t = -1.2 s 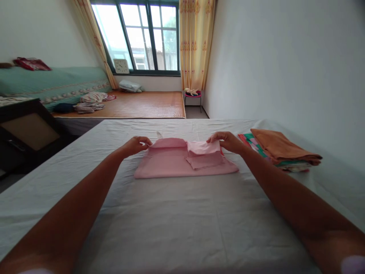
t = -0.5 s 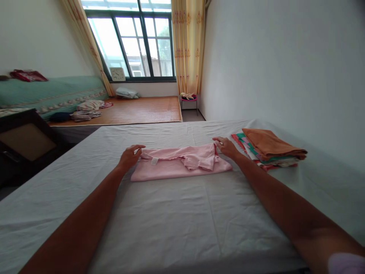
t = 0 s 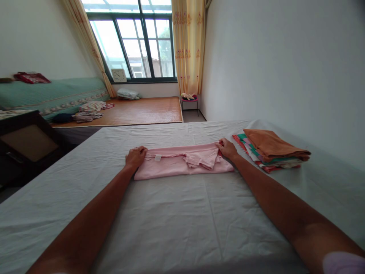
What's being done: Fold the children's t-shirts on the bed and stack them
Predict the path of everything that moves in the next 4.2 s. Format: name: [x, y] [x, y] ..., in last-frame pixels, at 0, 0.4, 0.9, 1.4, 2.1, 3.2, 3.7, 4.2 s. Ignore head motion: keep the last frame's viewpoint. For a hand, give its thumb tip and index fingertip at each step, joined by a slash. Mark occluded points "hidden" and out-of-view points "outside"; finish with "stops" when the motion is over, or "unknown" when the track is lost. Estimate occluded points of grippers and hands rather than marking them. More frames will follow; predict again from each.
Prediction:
light pink t-shirt: [181, 161] [180, 163] [180, 163] [185, 162] [212, 161] [207, 159] [217, 146] [274, 140]
left hand: [146, 150]/[146, 150] [154, 157]/[157, 155] [147, 155]/[146, 160] [152, 161]/[144, 163] [219, 145]/[213, 143] [199, 165]/[197, 155] [191, 156]/[189, 149] [193, 159]/[192, 153]
right hand: [217, 143]/[218, 143] [204, 168]/[197, 162] [206, 156]/[208, 160] [215, 148]/[214, 148] [231, 136]/[230, 137] [211, 151]/[213, 138] [223, 130]/[223, 126] [292, 143]/[297, 137]

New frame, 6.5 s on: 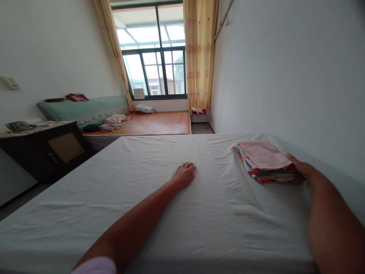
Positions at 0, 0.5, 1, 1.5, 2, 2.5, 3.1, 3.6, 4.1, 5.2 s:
light pink t-shirt: [263, 155] [261, 154] [216, 160] [153, 168] [135, 168] [80, 171] [71, 177] stops
rust-brown t-shirt: hidden hidden hidden [161, 166] [142, 161] [103, 204] stops
green and pink striped t-shirt: [251, 167] [251, 167] [209, 166] [167, 165] [151, 168] [107, 192] [107, 192] [107, 192] [147, 181] [92, 164]
white t-shirt with cartoon print: [269, 177] [269, 177] [212, 168] [174, 162] [167, 161] [150, 172] [151, 178] [159, 162] [192, 152] [144, 151]
coral red t-shirt: [263, 180] [263, 180] [225, 174] [189, 167] [178, 158] [159, 125] [124, 163] stops
left hand: [194, 173]/[197, 168] [194, 173]/[197, 167] [194, 170]/[197, 165] [169, 161]/[170, 158] [152, 152]/[155, 153] [87, 149]/[91, 150] [105, 179]/[105, 184] [121, 178]/[125, 180] [145, 183]/[146, 181] [70, 136]/[71, 137]

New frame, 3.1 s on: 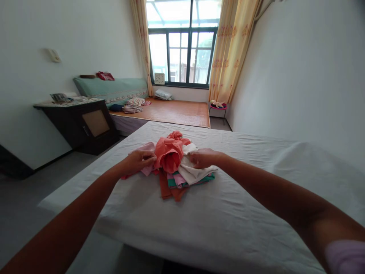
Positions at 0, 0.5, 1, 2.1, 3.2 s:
rust-brown t-shirt: [170, 190] [170, 190] [170, 190] [170, 190] [221, 139]
green and pink striped t-shirt: [180, 180] [180, 180] [196, 171] [140, 145] [136, 151]
white t-shirt with cartoon print: [193, 167] [202, 153] [247, 151] [190, 141] [183, 143]
left hand: [157, 162]/[154, 166] [177, 165]/[177, 167] [187, 172]/[186, 170] [122, 114]/[122, 114] [179, 130]/[180, 133]
right hand: [194, 169]/[195, 165] [223, 125]/[224, 124] [253, 108]/[257, 108] [204, 115]/[202, 112] [224, 91]/[221, 96]

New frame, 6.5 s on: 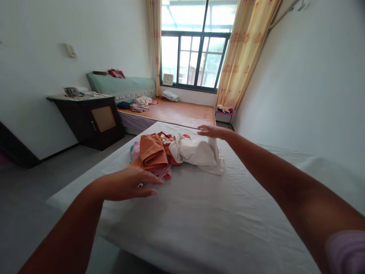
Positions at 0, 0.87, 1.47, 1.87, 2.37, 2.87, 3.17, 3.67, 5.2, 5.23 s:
white t-shirt with cartoon print: [198, 152] [198, 152] [263, 185] [255, 186] [267, 185] [288, 191] [315, 177] [273, 162] [285, 113] [292, 107]
left hand: [154, 192]/[160, 181] [195, 155]/[197, 152] [217, 167]/[224, 163] [203, 160]/[206, 157] [231, 168]/[230, 167] [251, 181]/[242, 179] [250, 134]/[244, 136] [229, 109]/[226, 109] [222, 74]/[221, 67] [224, 69]/[222, 63]
right hand: [197, 135]/[197, 130] [271, 151]/[264, 153] [292, 177]/[282, 175] [305, 176]/[294, 176] [315, 185]/[306, 178] [352, 185]/[338, 180] outside/[361, 180] [315, 138]/[316, 130] outside outside

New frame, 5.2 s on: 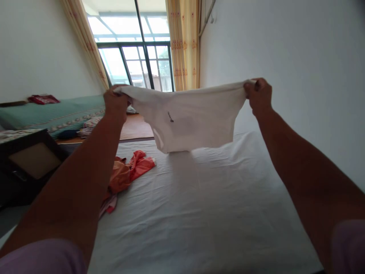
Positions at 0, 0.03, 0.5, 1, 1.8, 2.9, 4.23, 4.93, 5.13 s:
white t-shirt with cartoon print: [187, 119] [187, 114] [188, 170] [194, 166] [195, 166] [194, 167] [194, 168] [197, 167] [193, 166]
left hand: [131, 95]/[128, 88] [128, 91]/[124, 85] [136, 185]/[137, 183] [156, 161]/[157, 163] [156, 180]/[159, 174] [156, 161]/[161, 157] unknown
right hand: [243, 85]/[247, 84] [247, 83]/[250, 81] [252, 168]/[249, 163] [237, 162]/[239, 168] [242, 180]/[243, 183] [182, 161]/[182, 159] [216, 152]/[215, 149] [217, 145]/[218, 144] [226, 151]/[227, 150]

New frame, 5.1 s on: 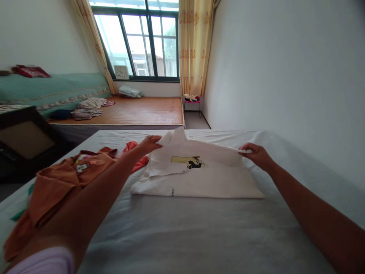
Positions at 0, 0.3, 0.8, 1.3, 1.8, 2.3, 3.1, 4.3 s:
white t-shirt with cartoon print: [197, 167] [199, 176] [195, 177] [197, 179] [198, 180] [198, 179] [197, 177] hidden
left hand: [165, 147]/[166, 145] [157, 178]/[164, 178] [149, 177]/[159, 177] [148, 179]/[153, 179] [153, 169]/[151, 170] unknown
right hand: [239, 154]/[239, 152] [247, 173]/[239, 171] [196, 183]/[182, 179] [177, 197]/[171, 186] [174, 185]/[170, 183] [181, 169]/[179, 165] [206, 178]/[202, 176] unknown

